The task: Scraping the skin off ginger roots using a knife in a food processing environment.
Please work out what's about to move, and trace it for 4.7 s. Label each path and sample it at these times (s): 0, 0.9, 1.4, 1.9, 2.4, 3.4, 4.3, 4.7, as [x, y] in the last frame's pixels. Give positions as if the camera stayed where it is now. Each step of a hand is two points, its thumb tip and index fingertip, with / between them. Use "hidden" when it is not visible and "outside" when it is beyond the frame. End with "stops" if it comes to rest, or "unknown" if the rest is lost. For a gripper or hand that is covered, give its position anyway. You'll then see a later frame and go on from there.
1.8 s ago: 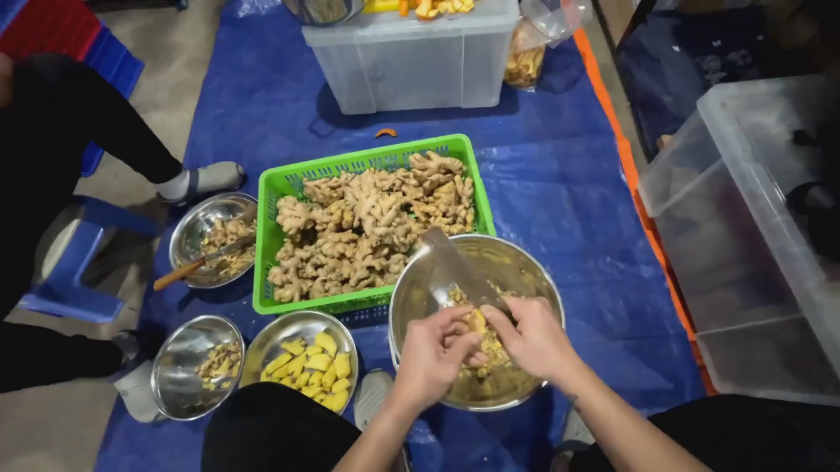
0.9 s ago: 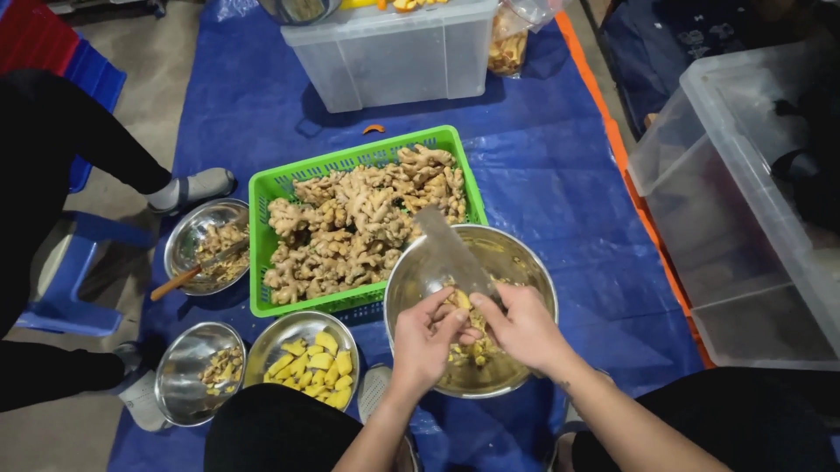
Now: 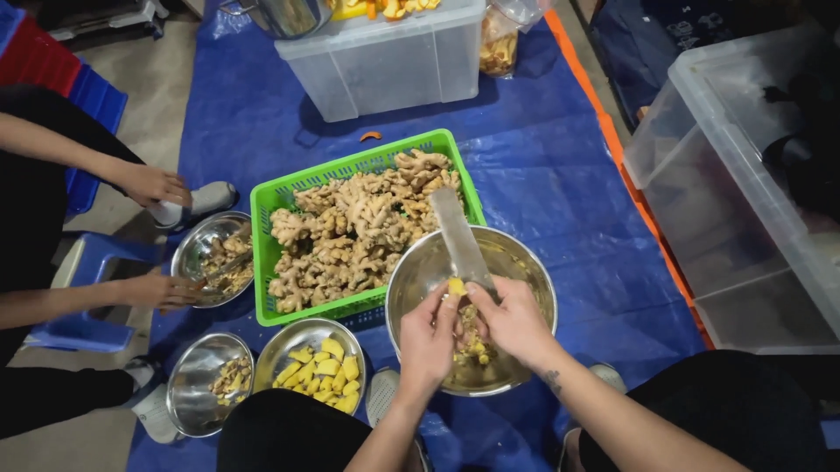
large knife with wooden handle: [472, 266] [457, 272] [463, 268] [469, 269] [484, 266] [464, 291] [465, 288] [466, 284]
small yellow ginger piece: [455, 287] [445, 296] [445, 289] [450, 294] [436, 285] [455, 316] [454, 310] [454, 304]
left hand: [452, 295]/[460, 275] [451, 296]/[461, 322] [446, 294]/[444, 282] [456, 300]/[445, 284] [432, 291]/[431, 273] [446, 305]/[447, 298] [447, 305]/[451, 301] [462, 311]/[443, 295]
right hand: [469, 286]/[471, 308] [462, 293]/[474, 322] [463, 286]/[462, 312] [469, 285]/[465, 310] [479, 276]/[466, 286] [474, 306]/[456, 303] [473, 311]/[465, 304] [471, 301]/[485, 331]

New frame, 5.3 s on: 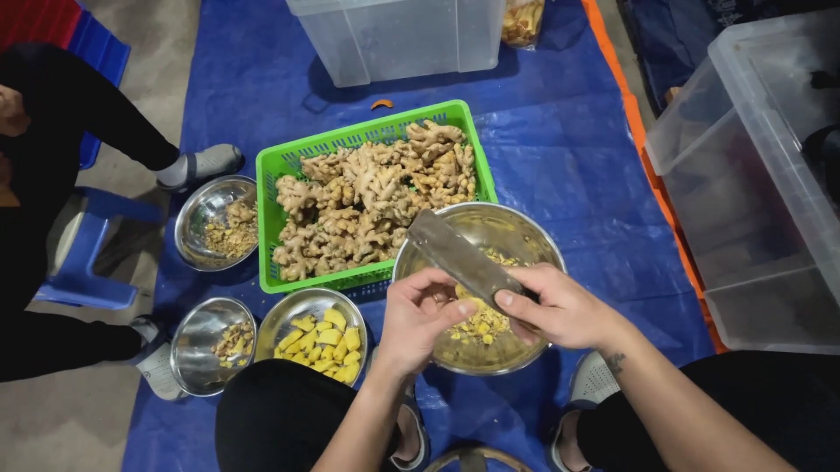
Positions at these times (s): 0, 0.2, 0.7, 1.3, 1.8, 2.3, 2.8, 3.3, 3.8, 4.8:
large knife with wooden handle: [490, 278] [488, 282] [476, 271] [478, 265] [498, 242] [475, 259] [489, 260] [480, 248] [481, 249] [473, 258]
small yellow ginger piece: [465, 294] [464, 297] [465, 296] [464, 286] [472, 279] [463, 281] [473, 287] [476, 281] [464, 275] [461, 279]
left hand: [483, 307]/[466, 279] [489, 309]/[473, 283] [483, 301]/[467, 282] [471, 295]/[462, 277] [477, 285]/[478, 271] [465, 282]/[464, 265] [473, 289]/[475, 270] [474, 285]/[479, 274] stops
right hand: [493, 293]/[502, 324] [490, 301]/[512, 330] [485, 292]/[510, 317] [484, 280]/[504, 315] [489, 276]/[494, 276] [481, 275]/[478, 292] [494, 286]/[484, 299] [489, 277]/[477, 266] [485, 274]/[488, 293] [477, 282]/[472, 282]

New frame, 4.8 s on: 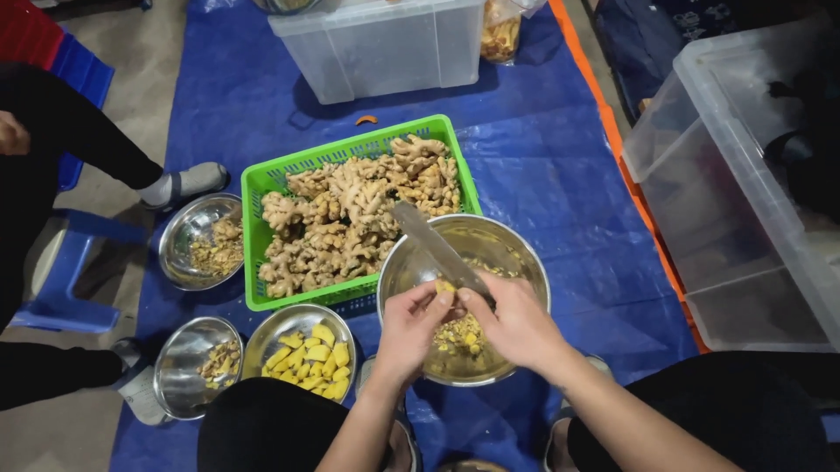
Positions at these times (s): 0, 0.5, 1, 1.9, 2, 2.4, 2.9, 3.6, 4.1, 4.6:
large knife with wooden handle: [455, 267] [457, 260] [461, 257] [459, 264] [464, 263] [474, 254] [482, 246] [483, 261] [505, 233] [516, 226]
large steel mixing bowl: [463, 300] [463, 300] [463, 300] [463, 300] [463, 300] [462, 297] [475, 287] [464, 295] [456, 290] [462, 285]
small yellow ginger piece: [445, 288] [451, 286] [441, 285] [443, 289] [444, 286] [443, 311] [252, 277] hidden hidden hidden
left hand: [452, 292]/[457, 280] [446, 288]/[457, 282] [447, 293]/[436, 284] [451, 294]/[438, 278] [443, 292]/[434, 276] [455, 329]/[449, 302] [266, 279]/[258, 265] [234, 286]/[226, 265] [485, 297]/[487, 300] [462, 277]/[470, 278]
right hand: [459, 291]/[456, 291] [466, 283]/[467, 293] [467, 286]/[464, 295] [460, 288]/[463, 310] [460, 284]/[460, 312] [473, 276]/[496, 292] [488, 288]/[504, 279] [486, 291]/[497, 273] [502, 263]/[512, 280] [506, 262]/[519, 271]

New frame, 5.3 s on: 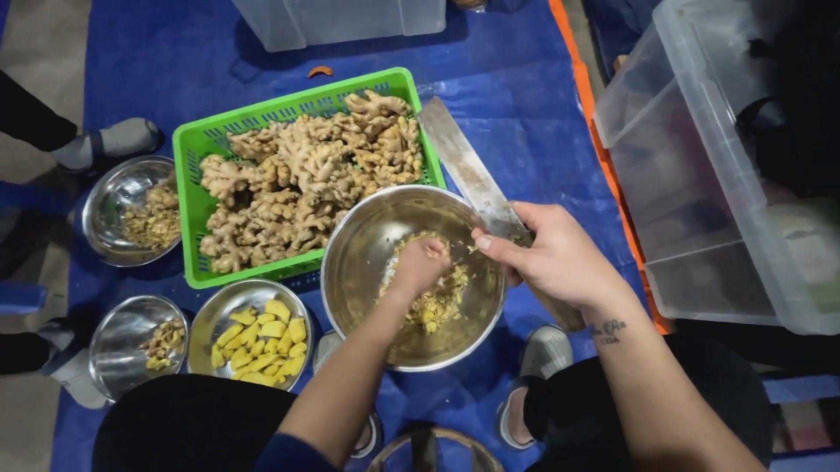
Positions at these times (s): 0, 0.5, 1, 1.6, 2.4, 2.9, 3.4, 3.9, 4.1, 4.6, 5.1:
large knife with wooden handle: [493, 206] [477, 214] [479, 223] [462, 211] [458, 218] [450, 221] [481, 232] [494, 243] [484, 247] stops
large steel mixing bowl: [413, 278] [407, 286] [406, 286] [406, 281] [433, 264] [428, 280] [405, 292] stops
small bunch of ginger scraps: hidden [384, 271] [379, 273] [372, 275] [168, 391] hidden hidden hidden hidden hidden hidden
left hand: [449, 266]/[446, 256] [391, 244]/[395, 231] [397, 256]/[399, 251] [387, 259]/[398, 249] [164, 379]/[165, 375] [92, 320]/[99, 313] [434, 258]/[438, 251] [404, 243]/[401, 244] [402, 249]/[402, 246] [407, 280]/[399, 272] [431, 268]/[429, 266]
right hand: [475, 239]/[488, 255] [468, 246]/[479, 259] [464, 256]/[476, 266] [450, 250]/[460, 254] [461, 243]/[461, 245] [456, 258]/[458, 253] [494, 291]/[496, 191] [507, 294]/[499, 205] [501, 296]/[486, 214] [490, 293]/[473, 230] [487, 298]/[479, 235]

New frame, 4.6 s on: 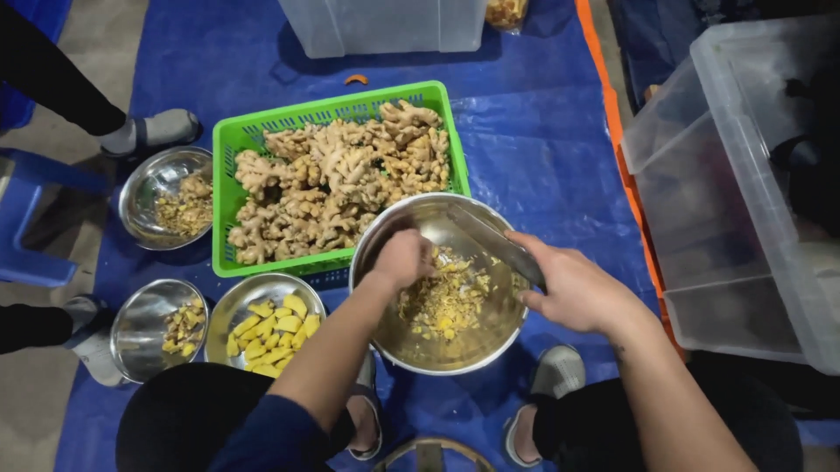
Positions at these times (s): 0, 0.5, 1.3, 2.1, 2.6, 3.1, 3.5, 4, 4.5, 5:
left hand: [429, 282]/[422, 273] [453, 273]/[451, 271] [453, 276]/[451, 272] [446, 281]/[446, 279] [426, 261]/[429, 260] [434, 322]/[445, 323] [438, 318]/[437, 323] [428, 315]/[428, 320] [453, 302]/[454, 303] [468, 308]/[447, 290]

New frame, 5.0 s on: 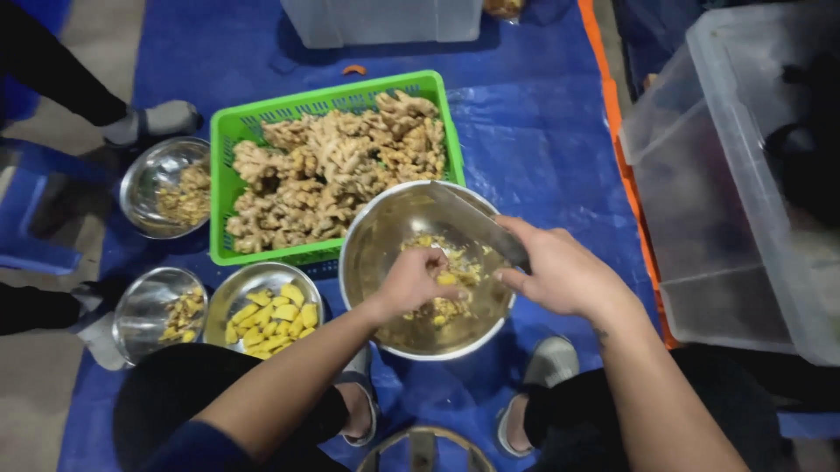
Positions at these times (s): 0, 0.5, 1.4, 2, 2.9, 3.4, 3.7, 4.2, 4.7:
large knife with wooden handle: [495, 236] [428, 249] [457, 223] [423, 241] [456, 213] [440, 224] [434, 230] [438, 235] [441, 237]
small partly peeled ginger bits: [446, 278] [420, 276] [416, 259] [411, 266] [413, 249] [422, 249] [417, 249] stops
left hand: [460, 295]/[439, 277] [431, 286]/[417, 269] [427, 269]/[414, 259] [429, 272]/[415, 260] [405, 253]/[409, 238] [420, 253]/[427, 242] [408, 243]/[424, 245] [419, 255]/[417, 252] [425, 261]/[419, 258]
right hand: [503, 275]/[494, 221] [431, 271]/[440, 287] [447, 239]/[436, 265] [439, 266]/[435, 262] [447, 230]/[445, 260] [439, 241]/[454, 279] [431, 246]/[441, 286] [431, 254]/[438, 289] [434, 255]/[425, 274]

